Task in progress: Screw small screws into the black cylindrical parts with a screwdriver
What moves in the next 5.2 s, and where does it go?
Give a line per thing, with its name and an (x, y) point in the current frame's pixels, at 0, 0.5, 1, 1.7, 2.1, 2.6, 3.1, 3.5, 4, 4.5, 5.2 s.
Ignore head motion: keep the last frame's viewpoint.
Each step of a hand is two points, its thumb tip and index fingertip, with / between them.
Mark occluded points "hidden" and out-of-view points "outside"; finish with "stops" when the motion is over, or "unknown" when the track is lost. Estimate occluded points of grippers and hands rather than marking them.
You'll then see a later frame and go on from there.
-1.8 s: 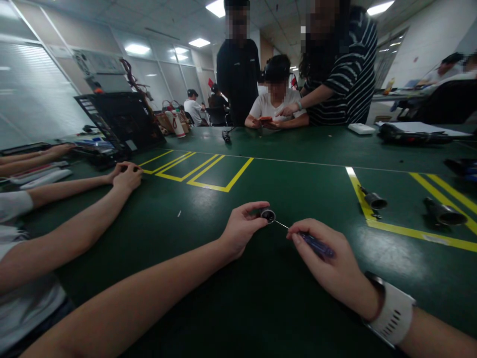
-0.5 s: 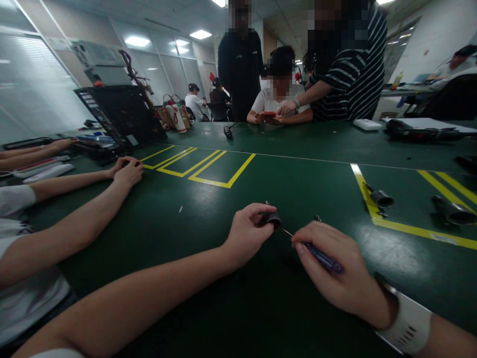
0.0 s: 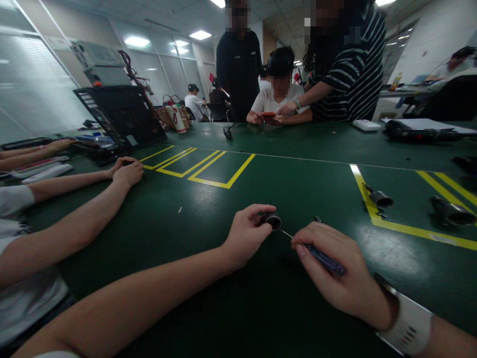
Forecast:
purple-handled screwdriver: (317, 254) (316, 257) (315, 259) (356, 182) (360, 199) (360, 203) (359, 203) (375, 212) (389, 282) (389, 310) (383, 214)
black cylindrical part: (273, 221) (271, 221) (272, 221) (285, 240) (323, 269) (315, 274) (305, 264) (294, 251) (292, 254) (287, 261) (290, 255)
left hand: (274, 228)/(278, 210) (275, 226)/(276, 211) (275, 225)/(276, 211) (291, 240)/(294, 225) (341, 298)/(327, 256) (327, 303)/(318, 260) (317, 288)/(308, 248) (307, 272)/(298, 237) (305, 272)/(299, 243) (292, 264)/(294, 250) (300, 272)/(299, 243)
right hand: (300, 248)/(291, 251) (299, 252)/(292, 255) (298, 253)/(290, 255) (344, 183)/(337, 182) (338, 190)/(341, 201) (338, 195)/(340, 206) (331, 202)/(338, 214) (349, 207)/(352, 228) (327, 267)/(327, 283) (320, 279)/(318, 295) (350, 212)/(347, 226)

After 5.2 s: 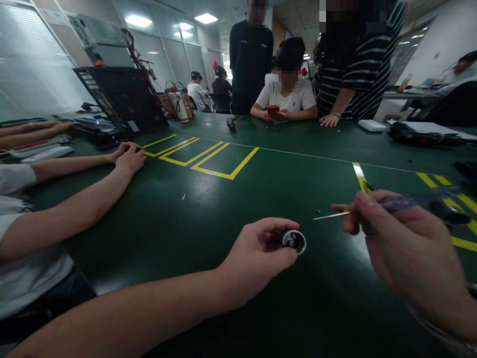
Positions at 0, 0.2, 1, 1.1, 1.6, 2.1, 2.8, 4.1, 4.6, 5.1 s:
purple-handled screwdriver: (388, 205) (369, 199) (355, 203) (357, 204) (393, 237) (381, 260) (382, 279) (333, 268) (419, 186) (427, 199)
black cylindrical part: (293, 242) (306, 240) (313, 247) (312, 245) (305, 242) (299, 249) (295, 252) (305, 248) hidden (416, 197)
small black screw: (317, 211) (317, 211) (317, 224) (313, 219) hidden hidden hidden hidden hidden hidden
left hand: (302, 256)/(302, 231) (311, 260)/(305, 228) (314, 264)/(308, 238) (312, 259)/(307, 234) (309, 255)/(305, 228) (305, 253)/(309, 240) (297, 249)/(310, 241) (306, 258)/(294, 216) (304, 256)/(294, 213) (307, 267)/(307, 234)
right hand: (355, 202)/(351, 216) (348, 188)/(348, 199) (331, 199)/(337, 210) (333, 197)/(338, 208) (341, 236)/(336, 254) (322, 251)/(320, 266) (321, 261)/(319, 276) (305, 266)/(295, 261) (376, 190)/(389, 184) (410, 198)/(419, 194)

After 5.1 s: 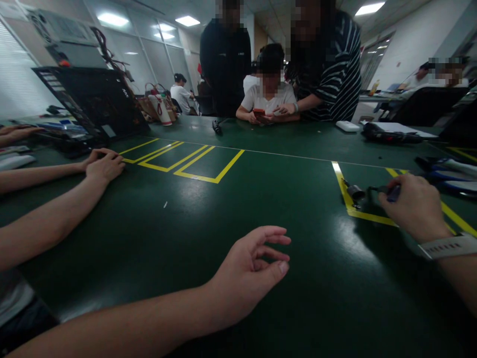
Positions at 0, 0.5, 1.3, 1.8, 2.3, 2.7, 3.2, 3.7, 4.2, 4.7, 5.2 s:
purple-handled screwdriver: (393, 193) (386, 191) (358, 195) (353, 196) (303, 243) (308, 251) (356, 230) (338, 235) (371, 282) (339, 316) (329, 327)
black cylindrical part: (356, 193) (356, 193) (351, 195) (344, 198) (288, 237) (275, 255) (280, 249) (275, 237) (274, 236) (273, 245) (269, 248)
left hand: (288, 268)/(288, 235) (290, 278)/(293, 245) (293, 287)/(299, 257) (295, 287)/(302, 259) (284, 274)/(293, 259) (283, 274)/(285, 245) (279, 258)/(283, 238) (276, 243)/(276, 224) (277, 244)/(275, 220) (281, 251)/(278, 230) (276, 250)/(277, 235)
right hand: (379, 193)/(387, 189) (364, 187)/(368, 183) (342, 195)/(347, 190) (335, 199)/(338, 193) (288, 244)/(284, 236) (283, 255)/(279, 242) (325, 217)/(317, 243) (309, 227)/(306, 255) (322, 260)/(307, 272) (299, 287)/(281, 283) (298, 295)/(275, 293)

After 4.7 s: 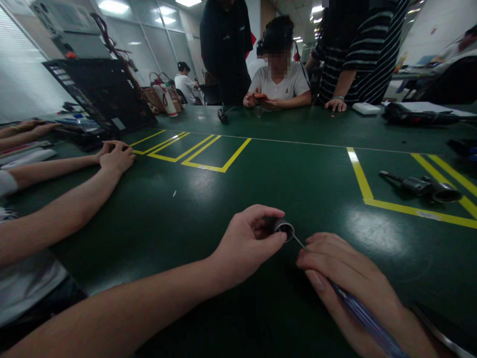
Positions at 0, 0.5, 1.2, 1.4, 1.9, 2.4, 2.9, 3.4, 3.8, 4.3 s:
purple-handled screwdriver: (354, 305) (342, 315) (362, 227) (357, 230) (354, 233) (363, 271) (346, 301) (370, 300) (356, 228) (355, 237)
small black screw: (292, 231) (292, 231) (292, 231) (292, 231) (292, 231) (292, 231) (292, 231) (292, 231) (292, 231) (301, 243)
left hand: (290, 238)/(287, 217) (285, 237)/(286, 222) (279, 236)/(283, 211) (280, 238)/(284, 212) (284, 235)/(282, 210) (286, 238)/(282, 212) (282, 237)/(281, 217) (282, 235)/(282, 217) (281, 233)/(280, 211) (284, 231)/(280, 211)
right hand: (309, 274)/(290, 269) (307, 282)/(284, 279) (330, 216)/(329, 240) (322, 220)/(321, 245) (317, 223)/(316, 249) (316, 255)/(302, 266) (300, 274)/(288, 285) (319, 268)/(306, 279) (318, 216)/(315, 237) (312, 227)/(318, 258)

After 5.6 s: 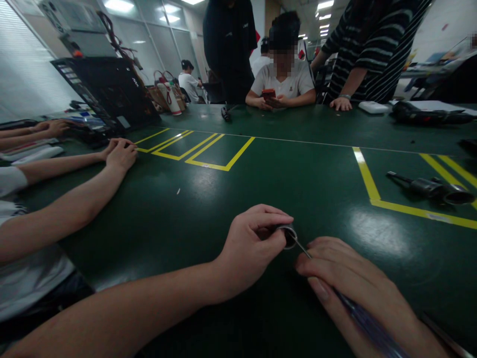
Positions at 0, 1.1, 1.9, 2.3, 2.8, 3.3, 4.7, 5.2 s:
purple-handled screwdriver: (354, 310) (374, 205) (438, 200) outside (358, 268) (408, 178) (320, 168) (407, 203)
black cylindrical part: (286, 237) (367, 196) (391, 190) (391, 190) (391, 190) (385, 191) (282, 176) (282, 176)
black cylindrical part: (457, 196) (457, 196) (452, 191) (449, 188) (313, 246) (307, 247) (296, 245) (297, 235)
left hand: (287, 232)/(300, 224) (302, 261)/(306, 227) (301, 262)/(308, 233) (303, 261)/(313, 232) (295, 255)/(316, 227) (299, 256)/(310, 233) (299, 261)/(310, 234) (302, 251)/(301, 224)
right hand: (311, 282)/(290, 275) (365, 203)/(366, 197) unknown

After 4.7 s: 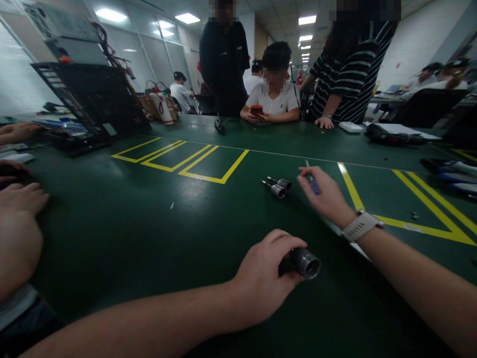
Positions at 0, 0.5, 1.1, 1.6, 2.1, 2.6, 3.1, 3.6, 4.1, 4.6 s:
purple-handled screwdriver: (313, 183) (389, 216) (405, 298) (401, 273) (394, 251) (376, 337) (361, 346) (363, 353) (412, 282) (397, 291)
black cylindrical part: (306, 264) (300, 251) (283, 238) (294, 248) (299, 253) (299, 258) (300, 262) (298, 263) (292, 256) (294, 254)
small black screw: hidden hidden (324, 272) (324, 272) (333, 270) hidden hidden hidden hidden hidden
left hand: (300, 277)/(309, 248) (303, 267)/(301, 239) (290, 253)/(288, 221) (296, 263)/(293, 229) (298, 268)/(297, 234) (306, 272)/(300, 242) (305, 274)/(301, 246) (301, 270)/(301, 248) (295, 262)/(295, 242) (296, 259)/(296, 237)
right hand: (301, 179)/(300, 178) (371, 211)/(372, 212) (353, 274)/(332, 268) (351, 253)/(350, 289) (359, 233)/(363, 263) (337, 314)/(319, 317) (332, 314)/(315, 326) (337, 316)/(319, 331) (362, 258)/(358, 290) (339, 263)/(344, 298)

